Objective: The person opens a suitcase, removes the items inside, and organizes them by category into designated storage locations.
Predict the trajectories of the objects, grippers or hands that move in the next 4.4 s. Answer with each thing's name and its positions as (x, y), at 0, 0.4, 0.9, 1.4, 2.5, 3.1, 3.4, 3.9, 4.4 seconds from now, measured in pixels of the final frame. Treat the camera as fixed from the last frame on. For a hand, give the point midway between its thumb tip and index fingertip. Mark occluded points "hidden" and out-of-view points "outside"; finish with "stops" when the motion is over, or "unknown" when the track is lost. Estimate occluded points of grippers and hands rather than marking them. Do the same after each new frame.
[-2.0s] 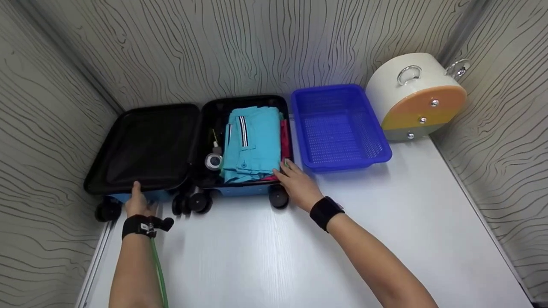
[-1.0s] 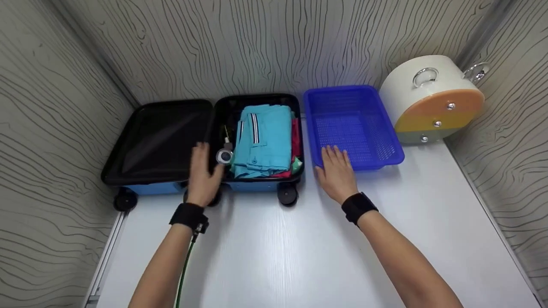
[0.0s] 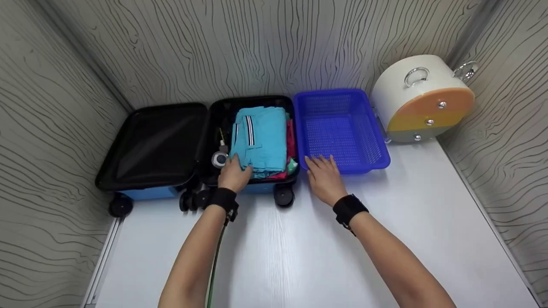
folded light blue garment: (259, 141) (259, 141) (259, 141) (259, 139) (296, 119) (326, 122) (328, 123) (328, 132) (332, 136)
left hand: (250, 167) (240, 164) (243, 163) (247, 158) (287, 139) (316, 143) (317, 144) stops
right hand: (313, 170) (294, 158) (291, 158) (285, 157) (323, 140) (352, 140) (354, 140) (356, 145) (361, 144)

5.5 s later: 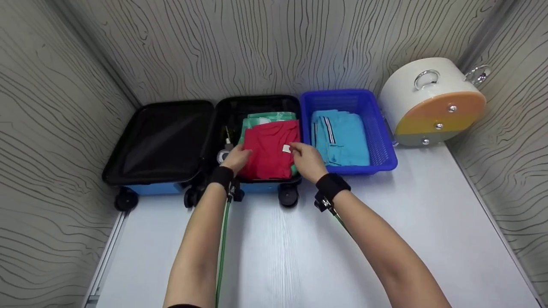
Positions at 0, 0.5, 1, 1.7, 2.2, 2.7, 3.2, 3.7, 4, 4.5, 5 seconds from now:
folded red garment: (269, 150) (271, 149) (272, 147) (272, 146) (269, 147) (268, 147) (267, 148) (262, 149) (261, 149) (263, 147) (285, 127)
left hand: (255, 153) (257, 173) (259, 173) (258, 161) (249, 159) (248, 159) (246, 158) (243, 162) (243, 165) (256, 150) (286, 138)
right hand: (299, 154) (297, 173) (293, 179) (290, 173) (285, 164) (286, 176) (292, 164) (290, 173) (287, 168) (279, 159) (292, 148)

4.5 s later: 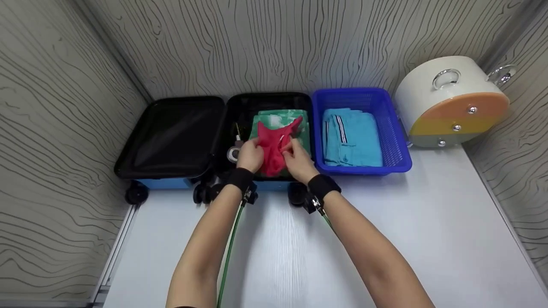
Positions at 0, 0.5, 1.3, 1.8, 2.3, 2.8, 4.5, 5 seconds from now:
folded red garment: (275, 145) (301, 126) (349, 115) (351, 118) (354, 135) (353, 138) (358, 140) (358, 140)
green tie-dye garment: (281, 121) (281, 121) (281, 121) (281, 121) (281, 121) (281, 121) (278, 143) (280, 143)
left hand: (267, 148) (298, 137) (344, 137) (351, 143) (340, 151) (337, 145) unknown
right hand: (290, 158) (304, 147) (350, 140) (357, 142) (376, 146) (377, 143) (311, 174) (307, 170)

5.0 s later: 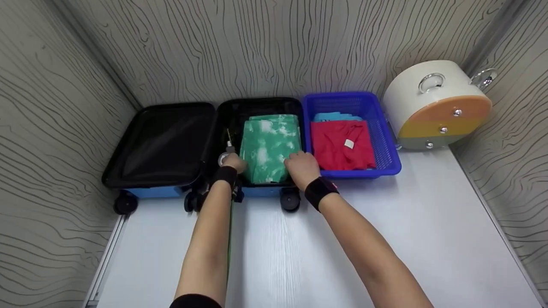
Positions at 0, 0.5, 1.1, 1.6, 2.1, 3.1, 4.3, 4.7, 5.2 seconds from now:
green tie-dye garment: (271, 149) (272, 146) (272, 146) (273, 146) (270, 141) (314, 113) (344, 130) (349, 134) (346, 135)
left hand: (247, 168) (252, 165) (254, 165) (256, 161) (262, 151) (308, 133) (330, 146) (332, 157) (339, 170)
right hand: (299, 174) (291, 162) (298, 158) (300, 158) (291, 150) (334, 136) (375, 147) (384, 153) (384, 168)

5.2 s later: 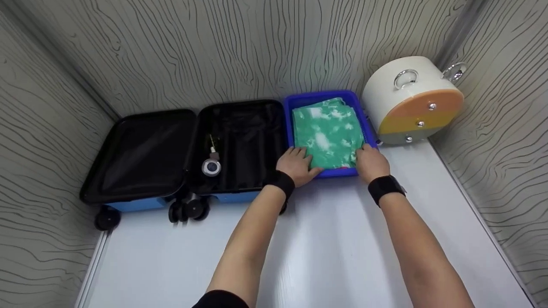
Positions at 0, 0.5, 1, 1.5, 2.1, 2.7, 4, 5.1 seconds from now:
round cream organizer with colorful drawers: (413, 100) (413, 100) (413, 100) (413, 100) (413, 100) (413, 100) (413, 100) (411, 115)
left hand: (322, 169) (323, 172) (322, 172) (295, 166) (258, 178) (255, 193) stops
right hand: (366, 164) (367, 164) (364, 169) (373, 161) (397, 112) (413, 85) (410, 90) (409, 100)

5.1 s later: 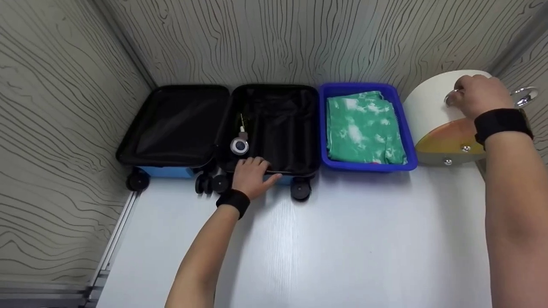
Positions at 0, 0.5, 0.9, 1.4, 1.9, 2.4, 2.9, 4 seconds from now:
round cream organizer with colorful drawers: (458, 118) (462, 127) (469, 139) (478, 169) (476, 193) (468, 205) (453, 209) (417, 209)
right hand: (461, 102) (465, 112) (471, 124) (481, 139) (482, 149) (475, 154) (449, 157) (414, 158)

